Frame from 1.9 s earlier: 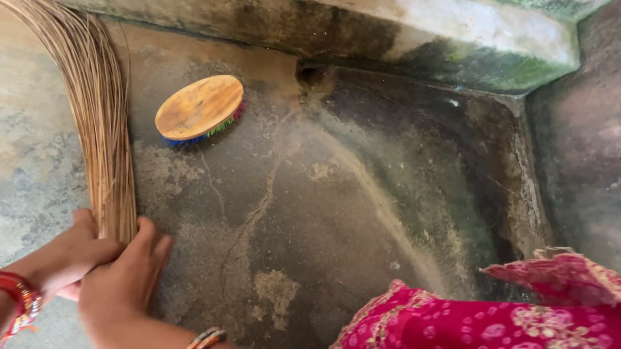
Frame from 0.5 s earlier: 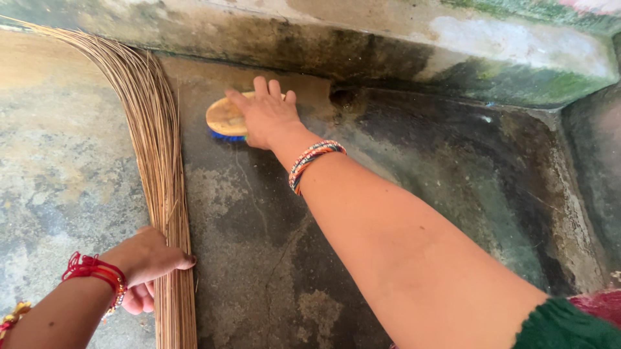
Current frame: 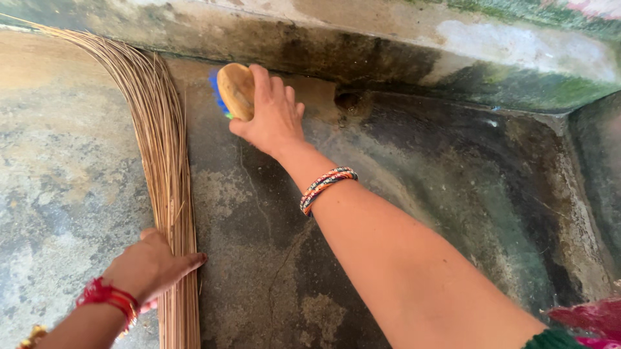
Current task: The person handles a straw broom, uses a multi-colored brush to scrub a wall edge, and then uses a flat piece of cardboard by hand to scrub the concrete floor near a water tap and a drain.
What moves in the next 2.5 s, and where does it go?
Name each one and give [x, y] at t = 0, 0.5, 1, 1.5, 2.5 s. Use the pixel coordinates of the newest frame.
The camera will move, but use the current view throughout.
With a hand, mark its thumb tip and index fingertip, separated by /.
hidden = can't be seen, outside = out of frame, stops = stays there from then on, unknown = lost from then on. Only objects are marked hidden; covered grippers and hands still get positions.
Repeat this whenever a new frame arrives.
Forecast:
straw broom with yellow band: [173, 213] [213, 213] [200, 220] stops
wooden scrub brush with multicolored bristles: [234, 92] [266, 43] [261, 34] outside outside
left hand: [201, 258]/[152, 249] [225, 254]/[196, 236] [246, 107]/[191, 57] outside [321, 3]/outside
right hand: [236, 130]/[252, 67] [247, 56]/outside [256, 30]/outside outside [356, 3]/outside

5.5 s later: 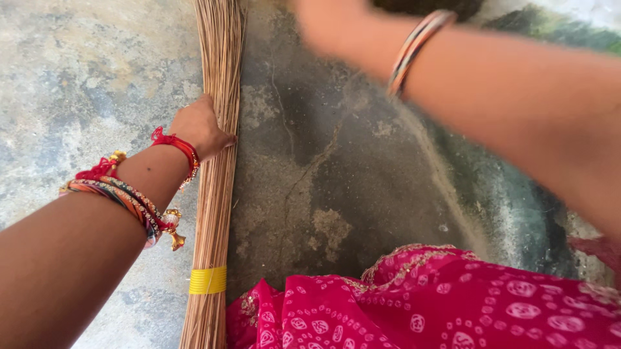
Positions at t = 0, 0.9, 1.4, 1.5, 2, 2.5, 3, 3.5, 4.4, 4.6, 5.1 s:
straw broom with yellow band: [221, 136] [217, 135] [157, 147] [161, 146] [259, 171] [244, 148] [288, 141] [279, 125] [306, 185] [348, 212] [348, 220]
left hand: [234, 140]/[205, 110] [192, 169]/[185, 148] [197, 280]/[150, 236] [192, 282]/[156, 237] [216, 283]/[212, 230] [210, 285]/[200, 227] [226, 252]/[234, 228] [230, 235]/[224, 187] [280, 253]/[268, 200] [307, 278]/[297, 216] [307, 284]/[294, 239]

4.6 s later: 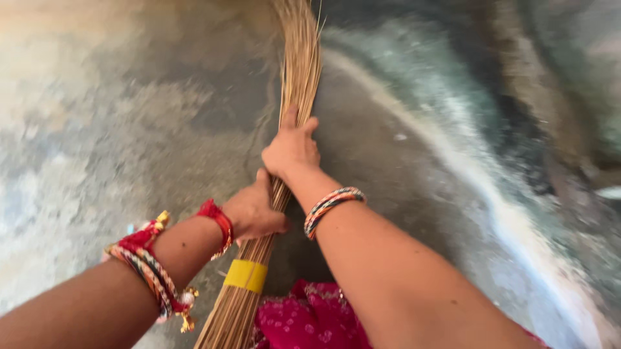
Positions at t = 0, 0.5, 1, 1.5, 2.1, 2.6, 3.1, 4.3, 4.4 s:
straw broom with yellow band: [291, 145] [288, 151] [309, 138] [399, 187] [389, 168] [403, 139] [396, 137] [408, 119] [399, 115]
left hand: [284, 225]/[258, 179] [287, 232]/[263, 200] [302, 206]/[281, 165] [352, 228]/[362, 182] [368, 199]/[364, 162] [385, 177]/[376, 137] [388, 171]/[369, 142] [426, 141]/[385, 127] [417, 142]/[377, 130]
right hand: [274, 148]/[294, 101] [270, 166]/[293, 113] [294, 136]/[328, 88] [383, 180]/[448, 167] [379, 155]/[438, 146] [396, 122]/[449, 93] [384, 128]/[424, 101] [396, 109]/[417, 71] [388, 109]/[406, 71]

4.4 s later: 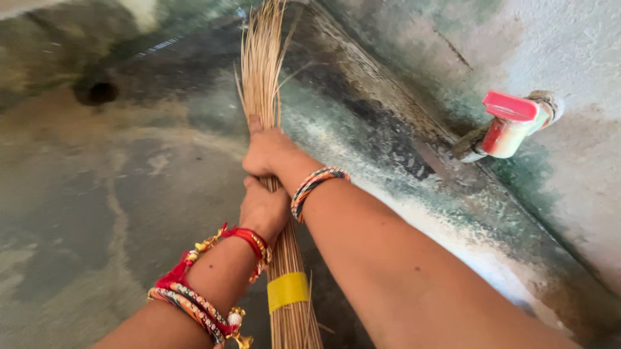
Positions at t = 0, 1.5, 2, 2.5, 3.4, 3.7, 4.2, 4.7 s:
straw broom with yellow band: [269, 160] [220, 190] [155, 270] [299, 176] [131, 274] [134, 312] [298, 176] [239, 195]
left hand: [292, 184]/[254, 183] [243, 208]/[214, 208] [188, 309]/[159, 287] [319, 197]/[293, 183] [152, 292]/[131, 288] [159, 340]/[137, 303] [312, 199]/[298, 178] [245, 211]/[239, 196]
right hand: [257, 158]/[259, 112] [209, 182]/[208, 137] [124, 271]/[128, 194] [282, 156]/[291, 107] [111, 272]/[106, 209] [90, 302]/[99, 215] [279, 155]/[290, 98] [224, 181]/[231, 129]

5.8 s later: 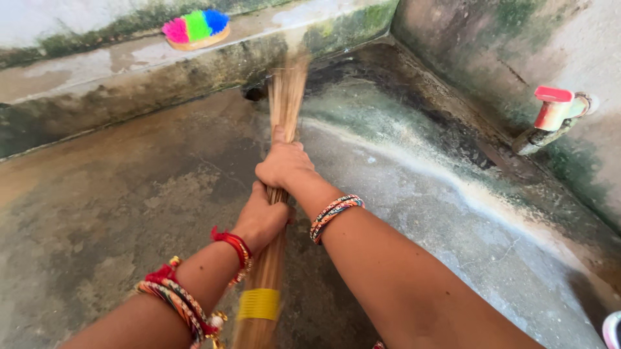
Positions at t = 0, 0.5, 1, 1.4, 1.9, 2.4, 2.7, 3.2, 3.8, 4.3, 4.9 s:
straw broom with yellow band: [277, 184] [250, 187] [203, 178] [190, 190] [180, 204] [160, 191] [190, 215] [160, 196] [184, 214] [166, 191] [176, 190]
left hand: [286, 211]/[265, 187] [243, 225]/[237, 201] [201, 210]/[189, 192] [177, 236]/[163, 206] [152, 265]/[150, 220] [146, 243]/[134, 213] [150, 288]/[149, 238] [145, 251]/[131, 219] [154, 275]/[151, 231] [143, 254]/[133, 217] [156, 244]/[148, 213]
right hand: [263, 170]/[281, 125] [240, 184]/[271, 154] [192, 170]/[226, 139] [181, 177]/[221, 143] [163, 203]/[213, 170] [147, 187]/[185, 149] [173, 205]/[219, 174] [143, 193]/[182, 155] [166, 210]/[209, 176] [148, 188]/[190, 149] [159, 191]/[198, 154]

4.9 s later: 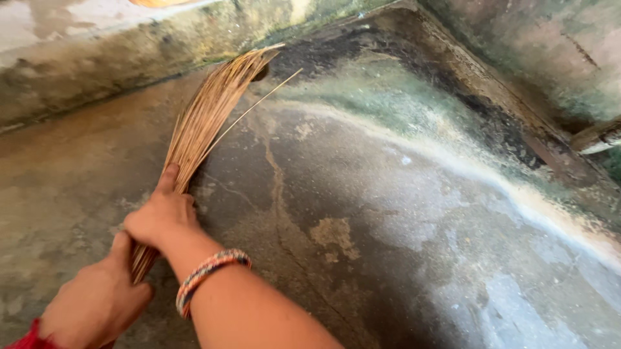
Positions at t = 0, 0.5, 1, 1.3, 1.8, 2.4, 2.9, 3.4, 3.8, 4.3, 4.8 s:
straw broom with yellow band: [160, 213] [184, 232] [170, 204] [158, 199] [170, 226] [176, 232] [193, 239] [204, 250] [220, 255] [230, 259] [230, 259]
left hand: [137, 291]/[122, 245] [143, 323]/[134, 252] [146, 272]/[139, 227] [139, 266]/[127, 219] [131, 305]/[130, 249] [149, 303]/[144, 259] [167, 305]/[162, 258] [201, 308]/[174, 266] [219, 258]/[206, 246] [300, 230]/[286, 204] [408, 222]/[391, 195]
right hand: [136, 219]/[187, 161] [159, 227]/[222, 166] [149, 204]/[196, 151] [140, 198]/[185, 144] [140, 226]/[197, 171] [157, 227]/[208, 169] [174, 231]/[224, 172] [182, 236]/[229, 174] [228, 205]/[237, 173] [311, 217]/[312, 182] [417, 213]/[409, 184]

